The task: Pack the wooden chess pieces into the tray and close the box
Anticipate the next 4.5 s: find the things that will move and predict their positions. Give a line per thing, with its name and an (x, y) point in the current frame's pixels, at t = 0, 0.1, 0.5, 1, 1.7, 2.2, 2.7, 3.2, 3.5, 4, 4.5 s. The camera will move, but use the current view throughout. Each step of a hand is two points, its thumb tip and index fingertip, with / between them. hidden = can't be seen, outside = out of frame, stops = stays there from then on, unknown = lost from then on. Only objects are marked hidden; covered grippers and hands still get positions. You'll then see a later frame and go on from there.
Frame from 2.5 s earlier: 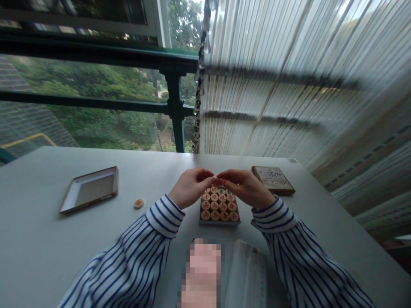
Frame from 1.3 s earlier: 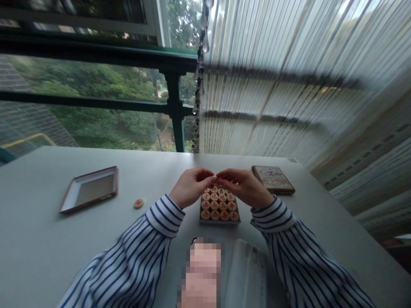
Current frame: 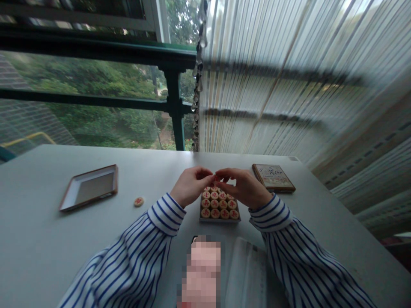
round wooden chess piece: (215, 179) (215, 179) (215, 179) (219, 180) (224, 182) (224, 185) stops
left hand: (217, 178)/(216, 178) (216, 178)/(216, 177) (216, 178)/(217, 178) (205, 181)/(205, 178) (204, 183)/(206, 182) stops
right hand: (218, 184)/(214, 177) (218, 183)/(214, 178) (218, 185)/(216, 179) (221, 184)/(219, 180) (224, 185)/(224, 184) (225, 187)/(225, 186) (223, 188)/(224, 188) stops

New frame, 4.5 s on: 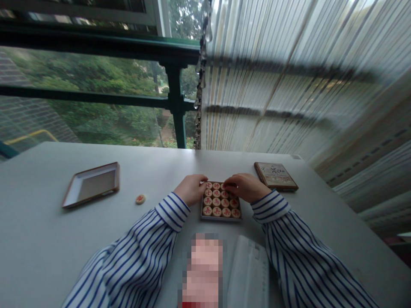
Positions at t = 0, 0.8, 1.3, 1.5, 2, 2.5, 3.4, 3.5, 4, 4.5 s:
left hand: (207, 183)/(209, 181) (207, 183)/(209, 180) (207, 184)/(209, 181) (207, 184)/(209, 181) (208, 184)/(209, 180) (206, 181)/(206, 177) (205, 181)/(206, 176) (205, 180)/(205, 175) (201, 174)/(200, 170) (165, 175)/(165, 177)
right hand: (226, 188)/(224, 186) (226, 187)/(223, 186) (227, 188)/(224, 187) (226, 188)/(224, 187) (227, 187)/(229, 187) (212, 243)/(219, 226) (232, 188)/(240, 192) (237, 183)/(244, 187) (243, 176)/(247, 180) (235, 173)/(235, 177)

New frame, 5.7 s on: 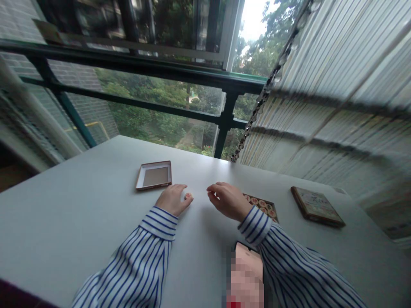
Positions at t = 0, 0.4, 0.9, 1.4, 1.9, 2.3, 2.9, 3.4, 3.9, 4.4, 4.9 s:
round wooden chess piece: hidden (188, 196) (188, 196) (193, 193) (195, 192) (203, 193) (226, 193) (244, 191) (257, 191) (267, 193) (267, 194)
left hand: (190, 195)/(188, 186) (191, 199)/(188, 191) (190, 197)/(188, 196) (194, 194)/(192, 193) (197, 194)/(195, 191) (204, 196)/(203, 192) (227, 196)/(225, 191) (245, 194)/(243, 191) (258, 195)/(255, 189) (267, 197)/(266, 190) (268, 200)/(267, 191)
right hand: (210, 193)/(208, 193) (208, 199)/(205, 197) (210, 200)/(206, 197) (212, 197)/(209, 195) (223, 192)/(219, 189) (237, 191)/(231, 187) (260, 192)/(253, 186) (271, 195)/(263, 190) (280, 194)/(272, 191) (281, 194)/(275, 194) (275, 194)/(270, 195)

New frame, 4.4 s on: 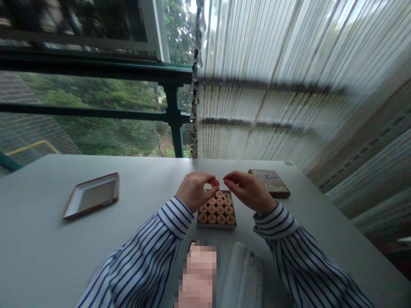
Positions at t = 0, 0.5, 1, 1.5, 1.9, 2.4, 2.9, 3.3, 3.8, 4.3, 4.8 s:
right hand: (227, 182)/(223, 183) (223, 183)/(221, 184) (221, 184)/(220, 184) (223, 182)/(221, 182) (221, 183)/(220, 182) (221, 184)/(219, 183) (220, 185)/(219, 185) (219, 184)/(218, 185) (220, 183)/(218, 184) (219, 188)/(216, 179) (217, 189)/(217, 183)

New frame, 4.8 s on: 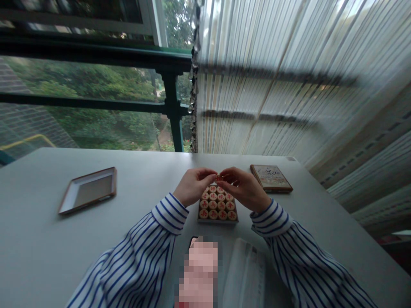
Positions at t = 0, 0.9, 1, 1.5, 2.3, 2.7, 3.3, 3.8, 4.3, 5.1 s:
round wooden chess piece: (218, 178) (219, 179) (219, 180) (219, 179) (221, 183) (225, 183) (229, 186) stops
left hand: (218, 176)/(219, 176) (220, 179)/(220, 178) (220, 179)/(221, 178) (220, 178)/(221, 176) (213, 177)/(215, 175) (204, 180)/(205, 178) (203, 183)/(206, 185) stops
right hand: (219, 184)/(219, 178) (221, 186)/(218, 179) (222, 185)/(218, 179) (223, 185)/(219, 178) (224, 186)/(221, 182) (228, 187)/(225, 183) (230, 187)/(229, 185) (229, 189)/(229, 188) stops

